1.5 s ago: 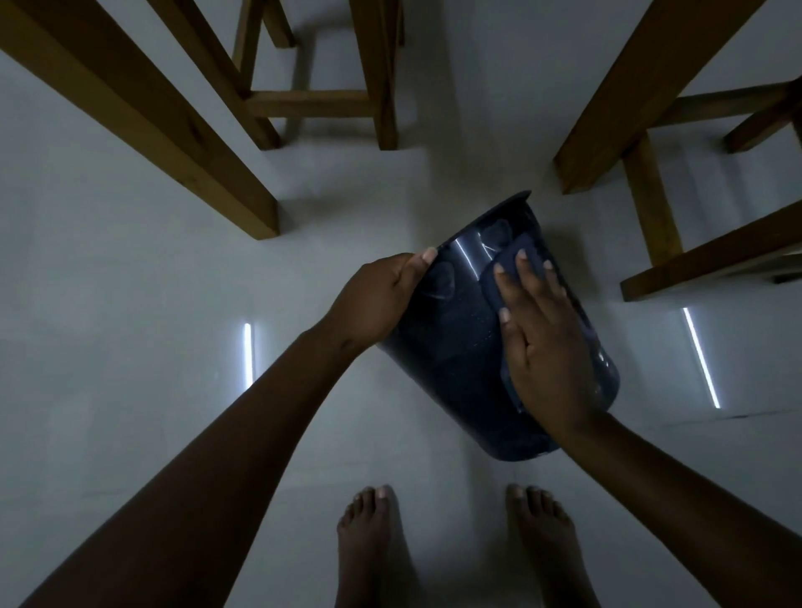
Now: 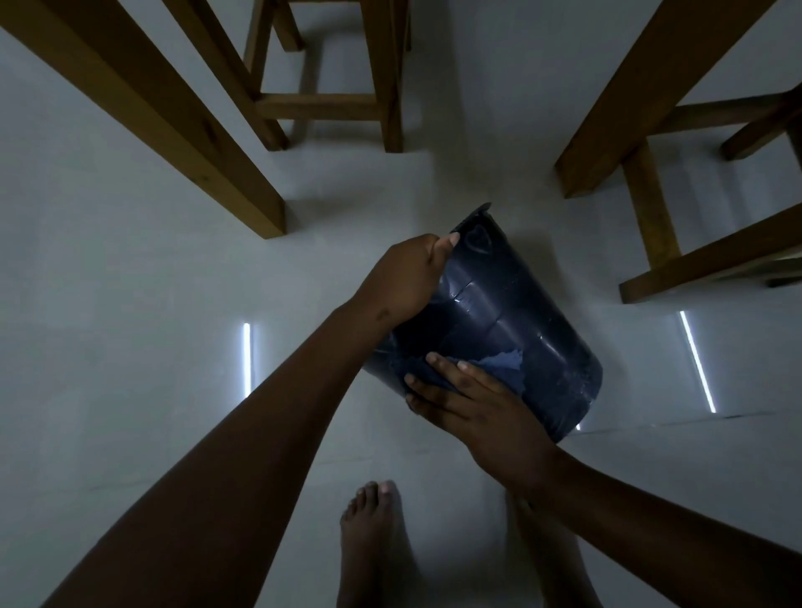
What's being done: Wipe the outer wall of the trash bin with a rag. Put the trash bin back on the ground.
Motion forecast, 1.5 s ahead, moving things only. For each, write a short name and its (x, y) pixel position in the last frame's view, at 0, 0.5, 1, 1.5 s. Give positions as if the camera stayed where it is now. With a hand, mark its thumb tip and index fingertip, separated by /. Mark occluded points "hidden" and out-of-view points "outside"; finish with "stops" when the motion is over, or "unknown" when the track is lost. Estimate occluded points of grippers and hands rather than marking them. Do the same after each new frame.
dark blue plastic trash bin: (489, 328) (476, 301) (416, 249) (434, 294)
blue rag: (470, 372) (459, 334) (549, 272) (586, 294)
left hand: (451, 231)/(436, 272) (454, 236)/(439, 251) (422, 378)/(439, 375) (523, 398)/(494, 353)
right hand: (463, 405)/(414, 389) (484, 369)/(446, 335) (570, 308)/(551, 249) (591, 329)/(573, 269)

